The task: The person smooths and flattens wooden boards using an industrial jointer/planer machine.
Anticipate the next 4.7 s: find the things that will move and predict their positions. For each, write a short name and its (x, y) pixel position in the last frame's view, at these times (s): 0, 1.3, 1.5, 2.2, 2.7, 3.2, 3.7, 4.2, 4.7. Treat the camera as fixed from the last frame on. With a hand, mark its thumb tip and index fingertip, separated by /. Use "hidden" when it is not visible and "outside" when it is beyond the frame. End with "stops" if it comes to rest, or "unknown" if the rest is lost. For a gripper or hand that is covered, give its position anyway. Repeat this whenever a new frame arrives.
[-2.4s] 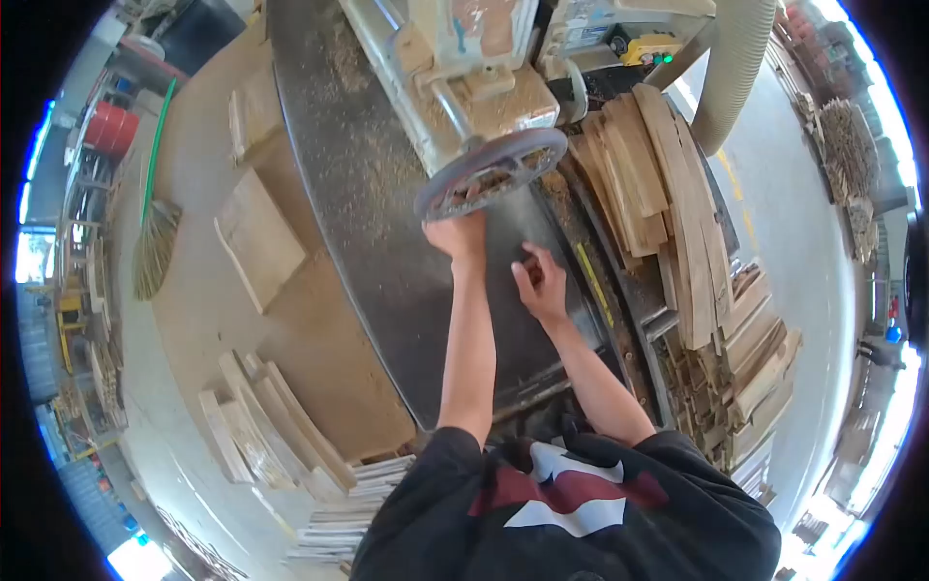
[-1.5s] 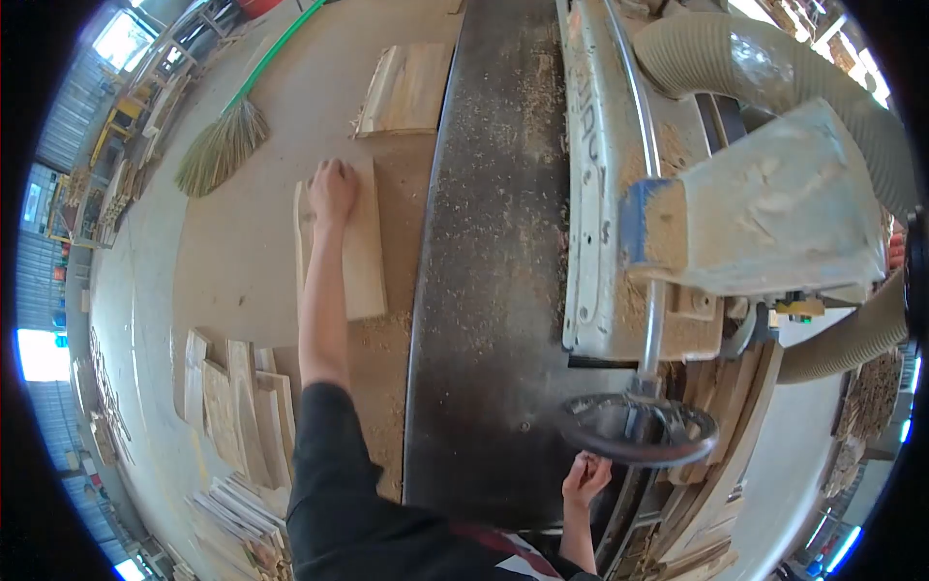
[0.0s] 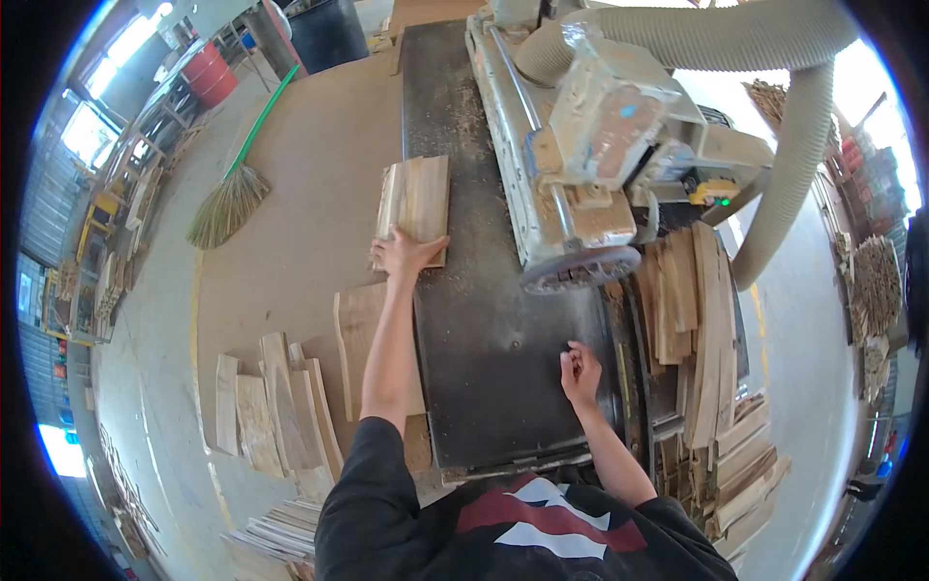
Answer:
wide pale board with wavy edge: (372, 349) (372, 349) (372, 349) (372, 349) (372, 349) (381, 417) (395, 457) (518, 388) (571, 356)
dark-streaked board with rough bark edge: (414, 208) (552, 377) (574, 352) (553, 291) (506, 225) stops
left hand: (447, 246)/(390, 230) (526, 445)/(528, 428) (547, 425)/(550, 406) (541, 326)/(522, 301) (394, 354)/(346, 348) (373, 440)/(347, 444) (390, 491)/(370, 486) (509, 460)/(475, 413) (553, 429)/(533, 382)
right hand: (564, 353)/(571, 345) (588, 423)/(575, 439) (599, 404)/(586, 418) (586, 305)/(573, 320) (563, 335)/(568, 310) (562, 358)/(560, 346) (557, 360)/(555, 353) (558, 434)/(570, 436) (605, 418)/(586, 433)

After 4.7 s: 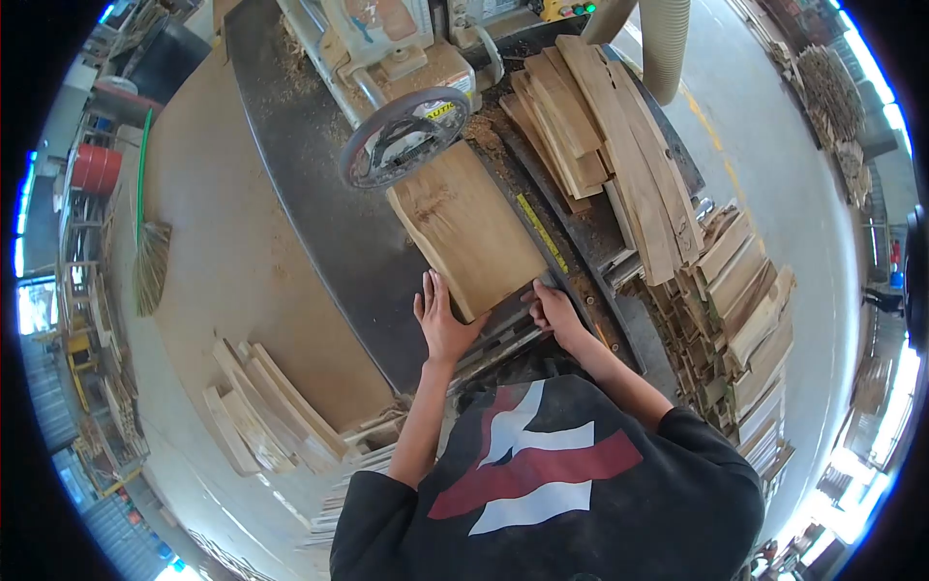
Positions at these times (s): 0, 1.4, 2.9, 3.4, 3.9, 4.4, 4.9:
wide pale board with wavy edge: (466, 229) (342, 138) stops
narrow brown-grained plank: (253, 397) (253, 397) (466, 251) (491, 222) (474, 195) (457, 178) (444, 173)
left hand: (485, 313)/(435, 273) (404, 276)/(375, 256) (490, 333)/(470, 297) (519, 303)/(470, 246) (489, 256)/(443, 201) (455, 216)/(424, 174) (439, 188)/(430, 191)
right hand: (537, 282)/(524, 304) (432, 170)/(429, 170) (499, 315)/(524, 338) (530, 282)/(523, 309) (502, 239)/(496, 260) (475, 194)/(472, 215) (447, 167)/(448, 185)

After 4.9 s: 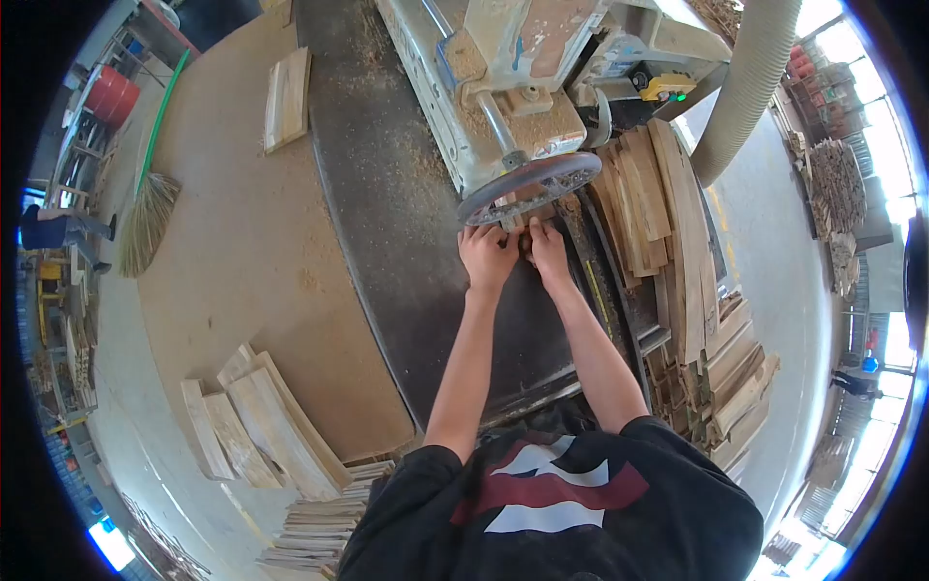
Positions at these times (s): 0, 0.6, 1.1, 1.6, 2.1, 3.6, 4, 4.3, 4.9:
wide pale board with wavy edge: (431, 155) (431, 155) (431, 155) (431, 155) (431, 155) (431, 155) (279, 154) (318, 200) (514, 298)
dark-streaked board with rough bark edge: (287, 99) (287, 99) (305, 117) (490, 316) (551, 302) hidden hidden hidden hidden
left hand: (517, 237)/(507, 238) (348, 169)/(313, 160) (341, 161)/(305, 154) (489, 391)/(462, 358) (541, 382)/(536, 355) (445, 227)/(433, 226) (309, 198)/(265, 179) (358, 251)/(306, 227) (508, 377)/(504, 352)
right hand: (531, 218)/(525, 236) (519, 278)/(519, 270) (518, 275)/(521, 271) (518, 340)/(539, 333) (578, 356)/(565, 376) (515, 265)/(518, 248) (511, 263)/(517, 251) (510, 264)/(516, 253) (552, 374)/(555, 364)

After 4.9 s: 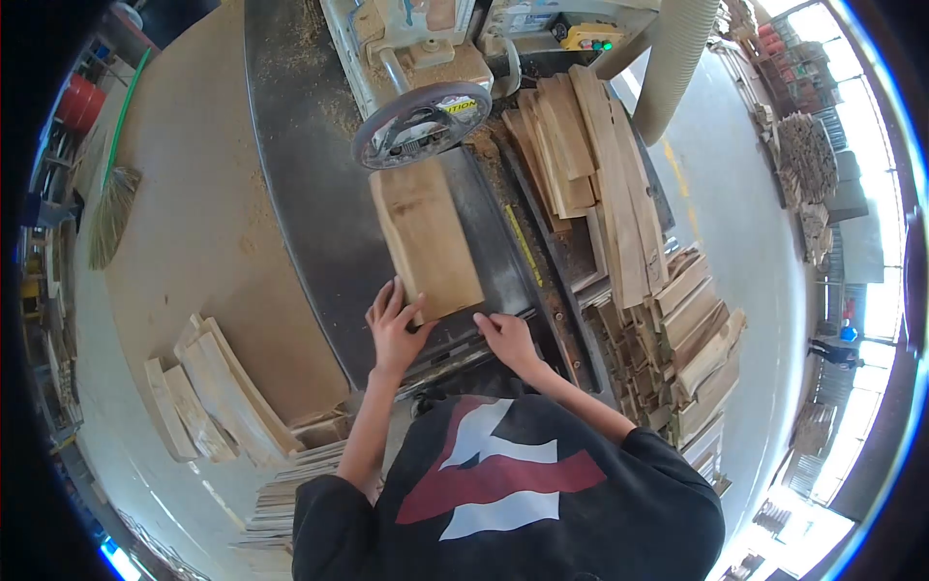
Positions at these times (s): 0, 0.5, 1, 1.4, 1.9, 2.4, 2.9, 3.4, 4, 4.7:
wide pale board with wavy edge: (425, 240) (465, 196) (428, 154) hidden hidden hidden hidden hidden hidden hidden
grayish tapered board: (229, 395) (229, 395) (229, 395) (229, 395) (227, 389) (241, 372) (361, 277) (455, 261) (452, 262) (452, 239)
left hand: (431, 325)/(423, 298) (458, 277)/(454, 254) (428, 212)/(421, 189) (387, 266)/(374, 250) (261, 418)/(222, 423) (280, 399)/(248, 400) (415, 325)/(380, 312) (433, 273)/(420, 259) (396, 172)/(385, 172) (465, 317)/(433, 276)
right hand: (478, 321)/(483, 313) (489, 255)/(481, 272) (459, 185)/(452, 202) (446, 159)/(441, 161) (419, 229)/(419, 216) (420, 227)/(421, 223) (425, 256)/(443, 263) (501, 318)/(501, 351) (502, 318)/(502, 350) (504, 306)/(497, 327)

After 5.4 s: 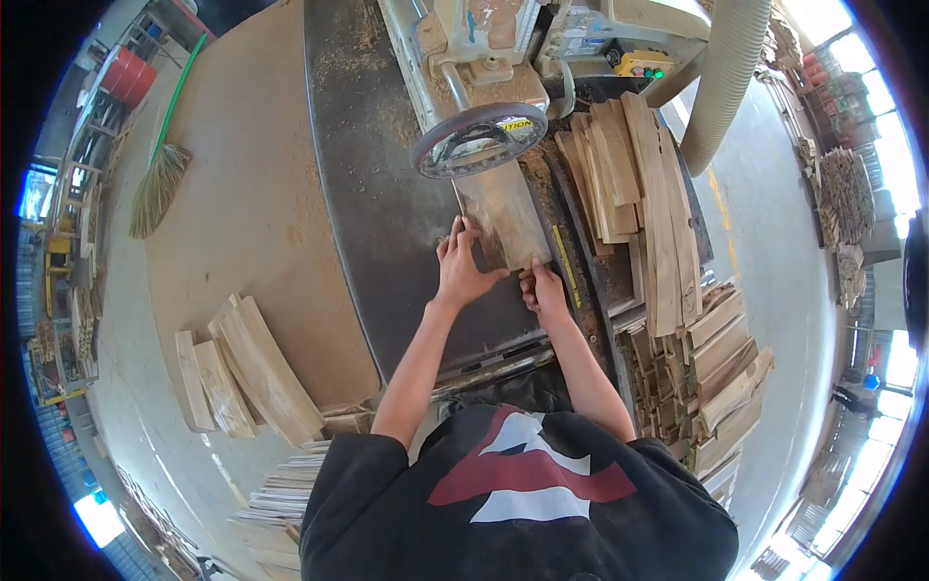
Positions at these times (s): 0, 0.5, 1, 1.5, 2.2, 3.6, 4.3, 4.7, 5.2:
dark-streaked board with rough bark edge: hidden hidden hidden hidden (307, 77) (307, 77) (307, 77) (291, 135) (282, 98)
grayish tapered board: (501, 214) (502, 182) hidden hidden hidden hidden hidden hidden hidden
thick yellowish plank: (267, 367) (267, 367) (267, 367) (267, 353) (433, 280) (498, 194) hidden hidden hidden
left hand: (505, 273)/(476, 231) (485, 214)/(465, 199) (458, 266)/(442, 255) (302, 390)/(261, 397) (450, 337)/(414, 321) (495, 220)/(471, 187) (429, 250)/(420, 236) (313, 155)/(279, 157) (284, 115)/(271, 116)
right hand: (536, 258)/(524, 278) (515, 198)/(503, 218) (487, 175)/(488, 185) (497, 282)/(500, 286) (460, 383)/(473, 380) (511, 209)/(501, 229) (480, 192)/(485, 198) (488, 249)/(491, 240) (488, 254)/(492, 248)

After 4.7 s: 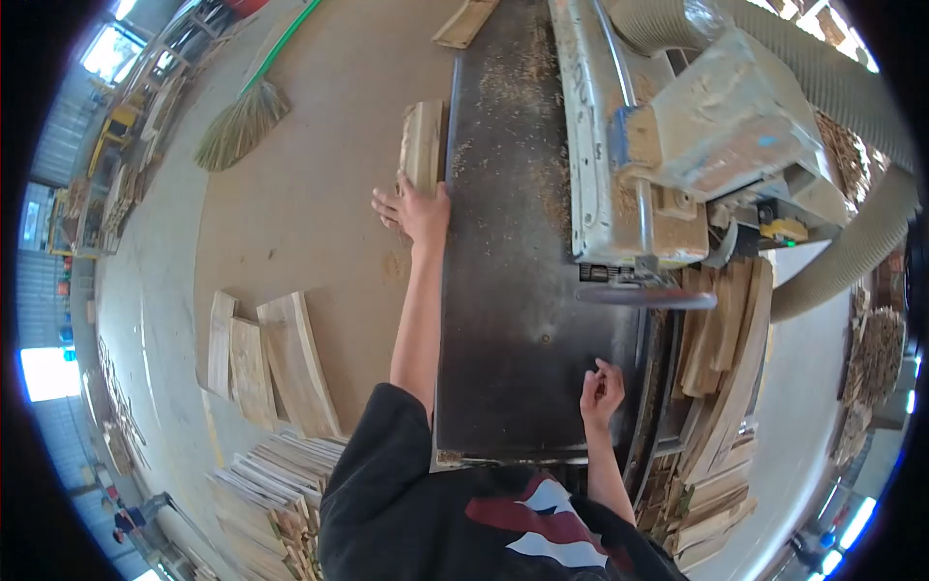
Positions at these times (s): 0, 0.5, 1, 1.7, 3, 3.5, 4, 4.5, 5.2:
wide pale board with wavy edge: (464, 22) (464, 22) (500, 8) (375, 313) (364, 356) stops
dark-streaked board with rough bark edge: (421, 147) (421, 95) (472, 17) (360, 326) (623, 348) (624, 309) hidden hidden hidden
grayish tapered board: hidden hidden hidden hidden (387, 188) (387, 188) (387, 188) (441, 234) (607, 385)
left hand: (443, 187)/(403, 171) (421, 122)/(404, 113) (477, 46)/(471, 27) (387, 387)/(362, 368) (599, 414)/(613, 393) (605, 343)/(614, 321) (467, 271)/(442, 253) (467, 302)/(438, 287) (582, 442)/(578, 395)
right hand: (591, 370)/(597, 362) (589, 373)/(593, 367) (583, 387)/(587, 383) (588, 372)/(589, 377) (621, 403)/(605, 418) (628, 335)/(613, 349) (603, 307)/(615, 290) (584, 380)/(581, 373) (597, 447)/(581, 465)

